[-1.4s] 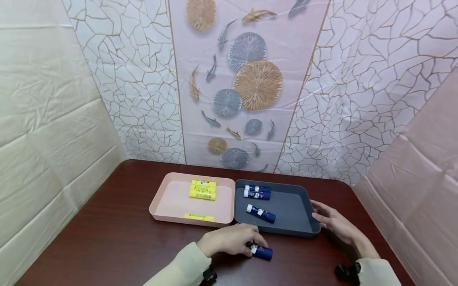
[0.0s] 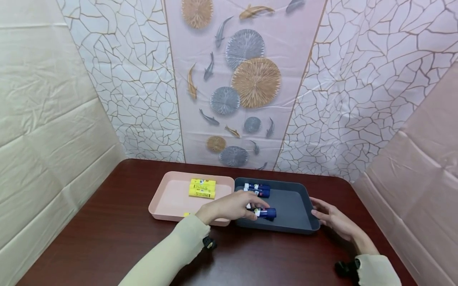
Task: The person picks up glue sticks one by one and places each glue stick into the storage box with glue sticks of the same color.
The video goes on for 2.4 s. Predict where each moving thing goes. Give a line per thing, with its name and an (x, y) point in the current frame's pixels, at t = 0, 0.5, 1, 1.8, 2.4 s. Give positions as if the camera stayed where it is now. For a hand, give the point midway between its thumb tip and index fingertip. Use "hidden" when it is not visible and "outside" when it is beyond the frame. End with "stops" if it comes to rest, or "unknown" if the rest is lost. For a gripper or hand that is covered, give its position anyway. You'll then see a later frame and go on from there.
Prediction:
blue glue stick: (261, 212) (262, 199) (261, 195) (260, 195) (259, 198)
left hand: (268, 212) (268, 198) stops

